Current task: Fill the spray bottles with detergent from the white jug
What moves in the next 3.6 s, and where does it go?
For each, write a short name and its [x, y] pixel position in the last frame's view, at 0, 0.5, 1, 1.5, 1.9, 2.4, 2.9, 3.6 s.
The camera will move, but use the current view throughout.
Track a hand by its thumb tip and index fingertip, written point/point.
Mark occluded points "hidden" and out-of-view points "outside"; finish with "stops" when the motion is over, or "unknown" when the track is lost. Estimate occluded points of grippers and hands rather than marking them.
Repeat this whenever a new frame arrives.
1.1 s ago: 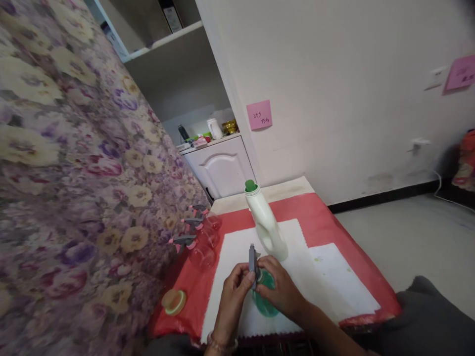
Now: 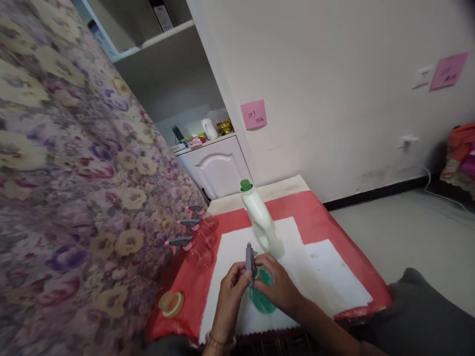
green spray bottle with grey trigger head: [261, 291] [261, 290] [261, 290] [261, 290] [261, 291] [260, 290] [262, 290] [271, 283]
left hand: [252, 271]/[254, 267] [251, 271]/[253, 264] [251, 271]/[253, 263] [251, 271]/[253, 266] [250, 272]/[252, 266] [246, 275]/[253, 273] [249, 296]/[254, 290] [235, 282]/[238, 280]
right hand: [256, 283]/[252, 270] [256, 282]/[250, 272] [257, 282]/[254, 271] [257, 281]/[254, 271] [257, 282]/[254, 271] [259, 300]/[255, 272] [271, 304]/[265, 270] [270, 298]/[278, 265]

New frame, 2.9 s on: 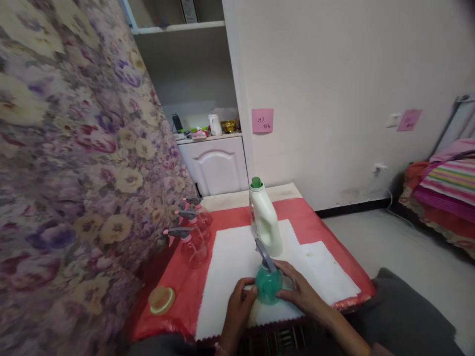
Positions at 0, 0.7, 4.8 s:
green spray bottle with grey trigger head: [268, 281] [273, 276] [304, 198]
left hand: [256, 286]/[257, 283] [239, 274]/[239, 274] [209, 255]/[193, 252]
right hand: [277, 293]/[271, 262] [272, 291]/[280, 259] [283, 313]/[269, 301]

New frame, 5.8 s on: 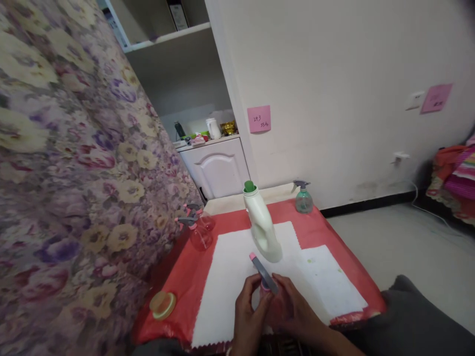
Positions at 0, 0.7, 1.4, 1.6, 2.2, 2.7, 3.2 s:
left hand: [271, 291]/[268, 279] [269, 287]/[268, 277] [271, 287]/[269, 275] [273, 286]/[268, 276] [274, 288]/[266, 276] [277, 280]/[272, 277] [271, 281]/[270, 284]

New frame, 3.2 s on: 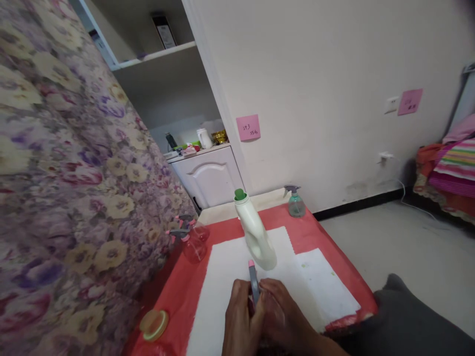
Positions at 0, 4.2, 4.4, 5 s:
clear pink spray bottle body: [269, 312] hidden hidden [262, 306]
grey and pink spray head with tube: [254, 283] hidden [249, 270] [210, 277]

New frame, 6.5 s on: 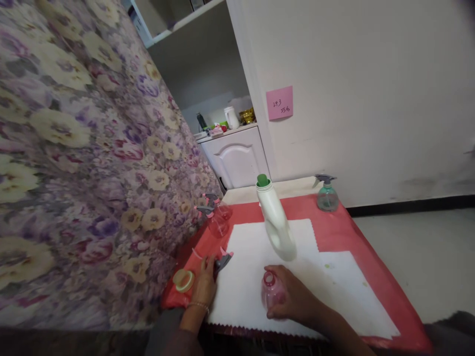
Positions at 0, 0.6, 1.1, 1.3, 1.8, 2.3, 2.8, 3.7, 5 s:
clear pink spray bottle body: [273, 292] [274, 291] [275, 291] [274, 292] [275, 292] [276, 298] [277, 300] [255, 294] [253, 261]
left hand: [208, 277]/[215, 257] [276, 303]/[265, 271] [281, 303]/[270, 274] [280, 303]/[269, 273] [281, 309]/[268, 274] [285, 320]/[267, 276] [288, 322]/[267, 276] [267, 313]/[245, 273] [253, 276]/[247, 247]
right hand: [273, 321]/[266, 271] [279, 326]/[271, 273] [278, 317]/[272, 276] [278, 318]/[272, 276] [282, 325]/[273, 273] [275, 322]/[271, 278] [276, 322]/[272, 278] [281, 321]/[274, 278] [267, 229]/[276, 229]

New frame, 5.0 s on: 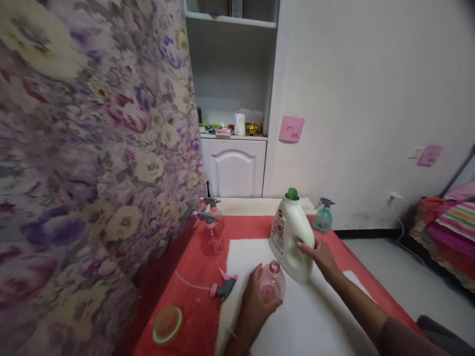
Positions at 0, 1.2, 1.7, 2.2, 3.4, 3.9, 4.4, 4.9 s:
white detergent jug with green spout: [292, 237] [370, 307] [372, 302] [372, 296] hidden [376, 291] stops
right hand: [298, 243]/[302, 245] [359, 289]/[342, 262] [358, 289]/[334, 258] [360, 285]/[329, 259] unknown

